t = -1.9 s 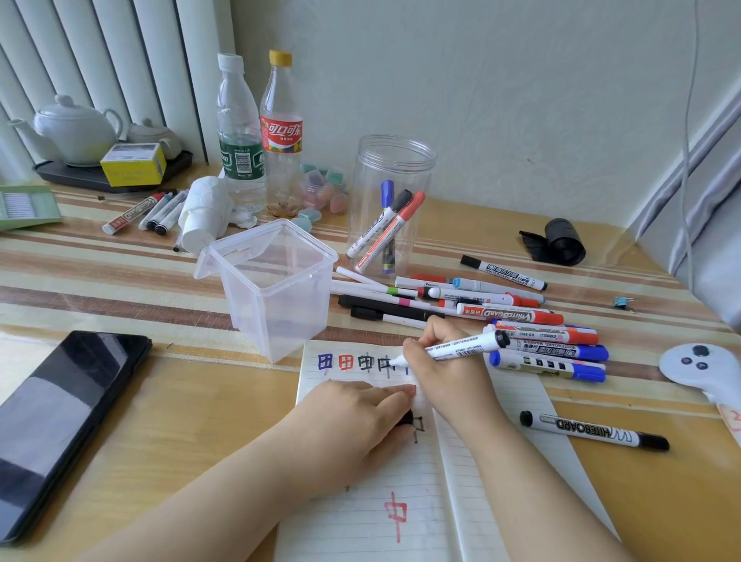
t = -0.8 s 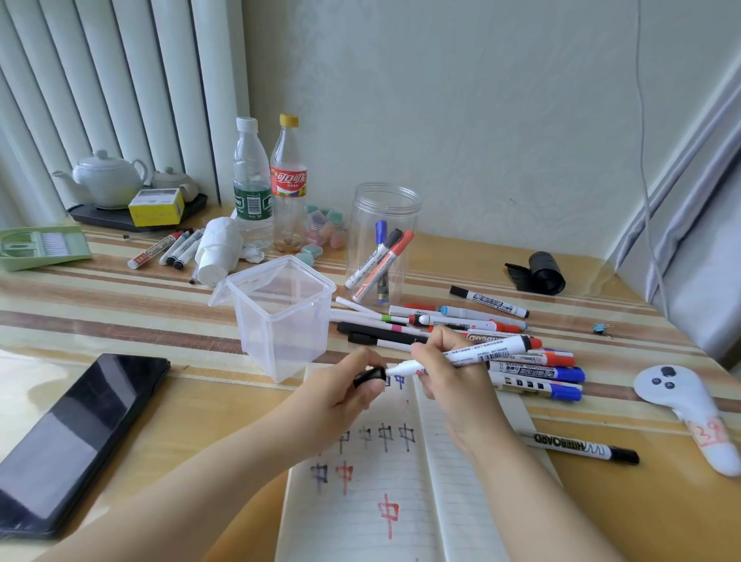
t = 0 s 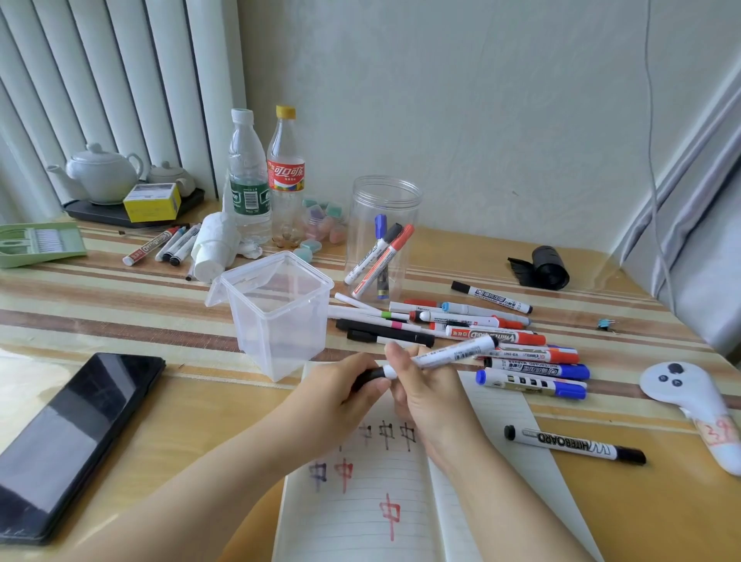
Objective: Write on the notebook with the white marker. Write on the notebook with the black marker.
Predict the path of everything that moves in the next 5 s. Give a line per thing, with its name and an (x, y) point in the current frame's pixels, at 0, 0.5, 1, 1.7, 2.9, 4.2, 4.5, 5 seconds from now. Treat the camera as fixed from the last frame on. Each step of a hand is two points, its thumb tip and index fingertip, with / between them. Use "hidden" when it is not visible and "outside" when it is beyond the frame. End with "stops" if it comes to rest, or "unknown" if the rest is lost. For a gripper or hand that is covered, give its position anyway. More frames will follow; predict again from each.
white marker with black cap: (431, 359) (393, 337) (421, 144) (374, 256) stops
thin white marker with black cap: (382, 341) (382, 341) (382, 341) (382, 341) (397, 395) (435, 360) (431, 367) (422, 372)
left hand: (387, 375)/(378, 392) (393, 344)/(375, 345) (393, 252)/(395, 240) (397, 305)/(397, 302) (395, 383)/(390, 388) (407, 428)/(398, 423) (401, 431)/(393, 430) (401, 432)/(395, 429)
right hand: (383, 343)/(397, 382) (391, 352)/(378, 330) (455, 109)/(455, 93) (409, 284)/(406, 292) (404, 416)/(401, 412) (419, 340)/(412, 360) (408, 352)/(421, 371) (402, 362)/(423, 379)

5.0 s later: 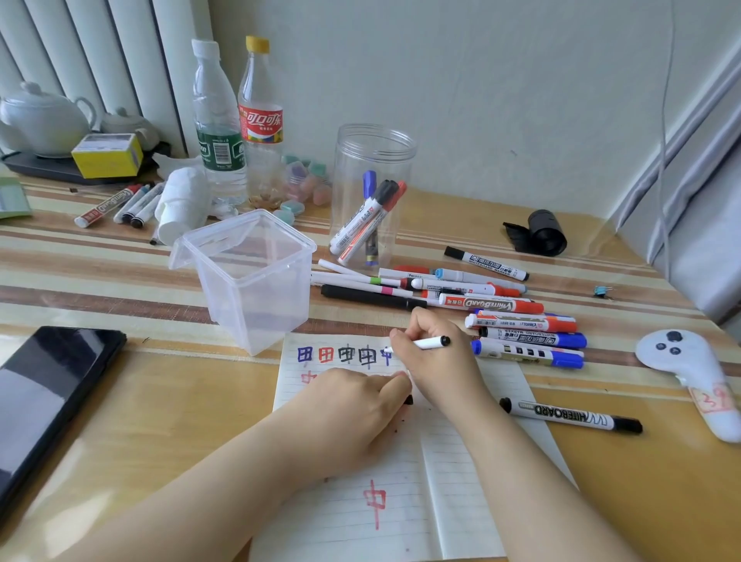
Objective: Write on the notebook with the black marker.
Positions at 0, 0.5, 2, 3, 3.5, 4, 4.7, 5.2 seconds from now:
thin white marker with black cap: (417, 344) (421, 345) (460, 313) (427, 340) (401, 315) (367, 285) (328, 293) (355, 271)
left hand: (392, 407)/(385, 403) (395, 404)/(384, 402) (383, 333)/(386, 339) (394, 335)/(401, 354) (383, 323)/(378, 336) (394, 289)/(372, 281) (329, 366)/(332, 360) (326, 349)/(328, 345)
right hand: (394, 332)/(416, 350) (402, 334)/(421, 351) (422, 287)/(447, 317) (409, 326)/(366, 333) (406, 284)/(376, 324) (381, 293)/(377, 291) (356, 303)/(349, 290) (347, 258)/(349, 276)

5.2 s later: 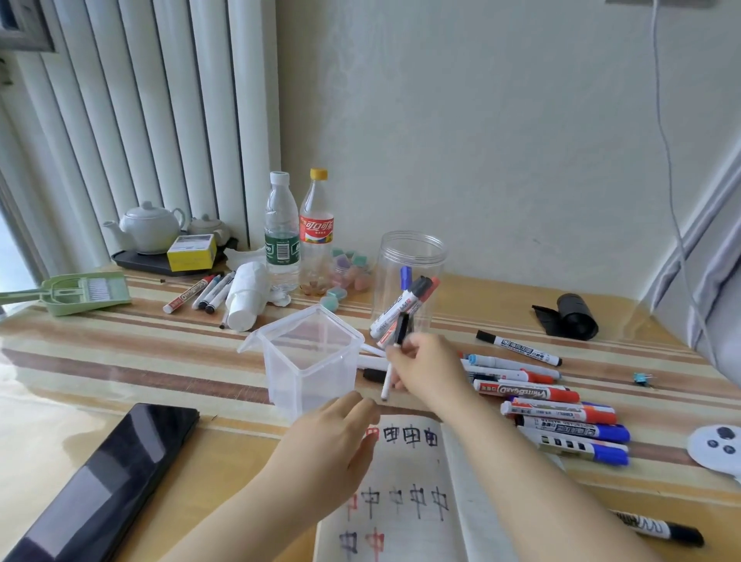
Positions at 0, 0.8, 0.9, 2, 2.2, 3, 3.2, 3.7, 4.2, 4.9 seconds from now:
thin white marker with black cap: (394, 357) (389, 309) stops
all-black marker: (381, 377) (381, 377) (381, 377) (475, 410) (465, 476) (445, 531) (491, 499) (454, 466) (374, 460) (372, 466)
left hand: (372, 435)/(373, 431) (396, 394)/(400, 395) (395, 400)/(400, 397) (418, 398)/(417, 401) (419, 433)/(416, 427) (412, 486)/(399, 499) (391, 466)/(370, 474) (376, 491)/(366, 492) (328, 489)/(337, 474) (325, 478)/(329, 468)
right hand: (389, 347)/(390, 364) (421, 236)/(416, 245) (437, 239)/(429, 241) (428, 410)/(418, 413) (435, 457)/(445, 441) (416, 497)/(394, 447) (448, 454)/(440, 403) (406, 408)/(398, 411) (358, 428)/(365, 443) (364, 431)/(382, 458)

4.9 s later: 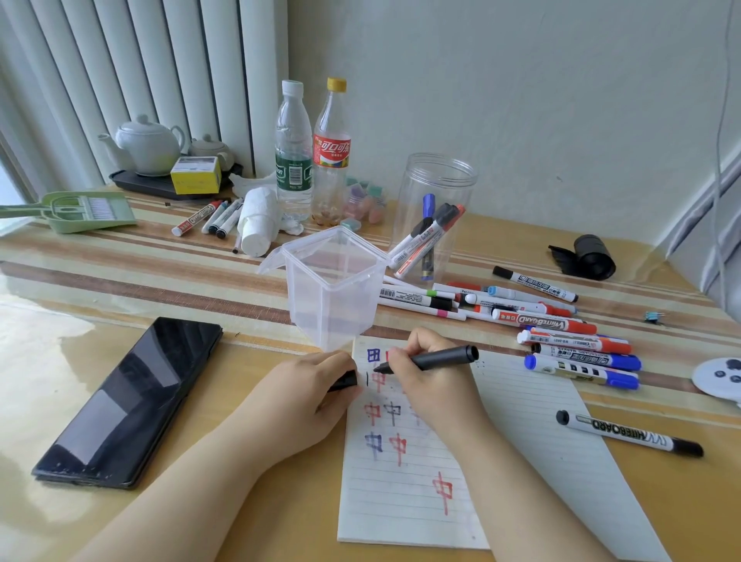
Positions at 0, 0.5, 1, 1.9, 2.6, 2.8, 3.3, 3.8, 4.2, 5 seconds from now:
all-black marker: (428, 359) (430, 362) (428, 361) (455, 338) (492, 346) (498, 350) (494, 363) (498, 362) (429, 330) (434, 186)
left hand: (357, 385)/(356, 381) (355, 388)/(356, 381) (357, 385)/(356, 379) (367, 362)/(374, 351) (435, 367)/(416, 377) (445, 373)/(422, 381) (446, 378)/(427, 395) (448, 377)/(436, 399) (438, 325)/(411, 341) (445, 255)/(447, 238)
right hand: (390, 349)/(408, 372) (395, 358)/(417, 378) (394, 354)/(411, 373) (412, 317)/(433, 348) (450, 333)/(476, 357) (456, 335)/(488, 366) (462, 355)/(485, 375) (457, 349)/(480, 373) (441, 351)/(433, 320) (467, 161)/(458, 156)

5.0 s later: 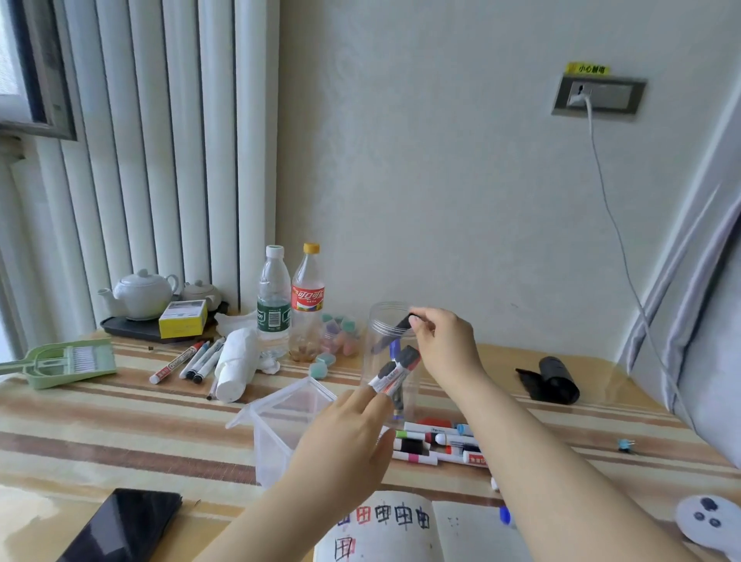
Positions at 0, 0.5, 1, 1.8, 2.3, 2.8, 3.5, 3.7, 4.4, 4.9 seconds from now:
all-black marker: (394, 333) (376, 363) stops
thick white board marker with black cap: (396, 444) (396, 444) (384, 448) (436, 522) (405, 557) (455, 560) (418, 526) (417, 531) (410, 538) (416, 541)
left hand: (397, 416)/(400, 397) (376, 435)/(375, 433) (375, 505)/(375, 510) (400, 507)/(395, 512) (399, 548)/(394, 561) (369, 545)/(363, 544) outside outside outside/(340, 546) outside/(343, 539)
right hand: (417, 317)/(410, 311) (401, 429)/(393, 429) (385, 461)/(397, 443) (432, 529)/(447, 558) outside/(390, 532) (428, 513)/(418, 494) (371, 513)/(374, 539) (371, 523)/(387, 538) (370, 523)/(392, 549) (373, 533)/(397, 558)

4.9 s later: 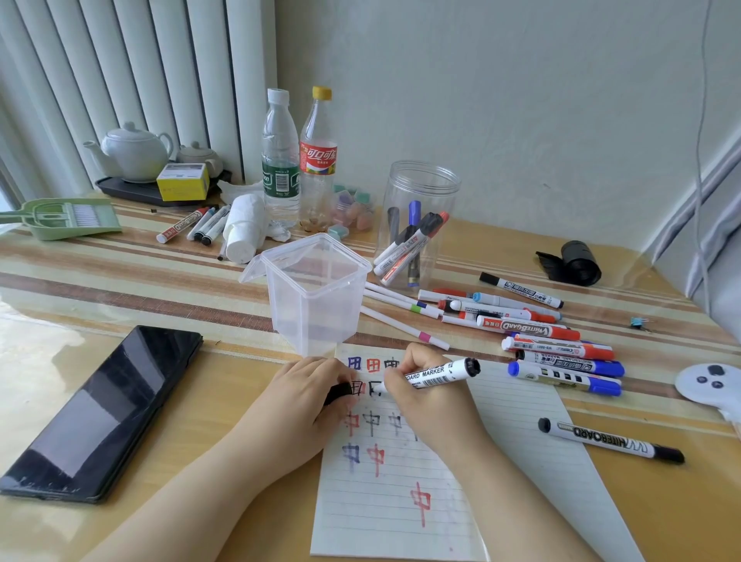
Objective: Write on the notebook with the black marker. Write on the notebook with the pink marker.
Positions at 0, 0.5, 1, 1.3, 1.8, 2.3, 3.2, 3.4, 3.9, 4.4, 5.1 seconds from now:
thick white board marker with black cap: (432, 377) (435, 376) (464, 348) (470, 354) (470, 364) (425, 344) (432, 180) (404, 238) stops
thin white marker with pink band: (404, 328) (404, 328) (404, 328) (404, 328) (404, 328) (404, 328) (404, 328) (404, 328) (401, 321) (459, 338) (399, 383)
left hand: (351, 398)/(360, 375) (348, 397)/(360, 375) (367, 376)/(372, 373) (389, 379)/(393, 382) (417, 386)/(405, 398) (409, 351)/(383, 378) (418, 247)/(423, 219) (407, 243)/(410, 215) (408, 371)/(412, 363) (412, 339)/(403, 325) (398, 381)/(384, 386)
right hand: (389, 371)/(412, 389) (391, 373)/(416, 390) (410, 331)/(437, 363) (420, 343)/(445, 374) (421, 362)/(452, 386) (426, 342)/(432, 368) (463, 161)/(459, 153) (452, 180)/(453, 158) (417, 326)/(420, 332) (420, 339)/(423, 339) (400, 388)/(396, 383)

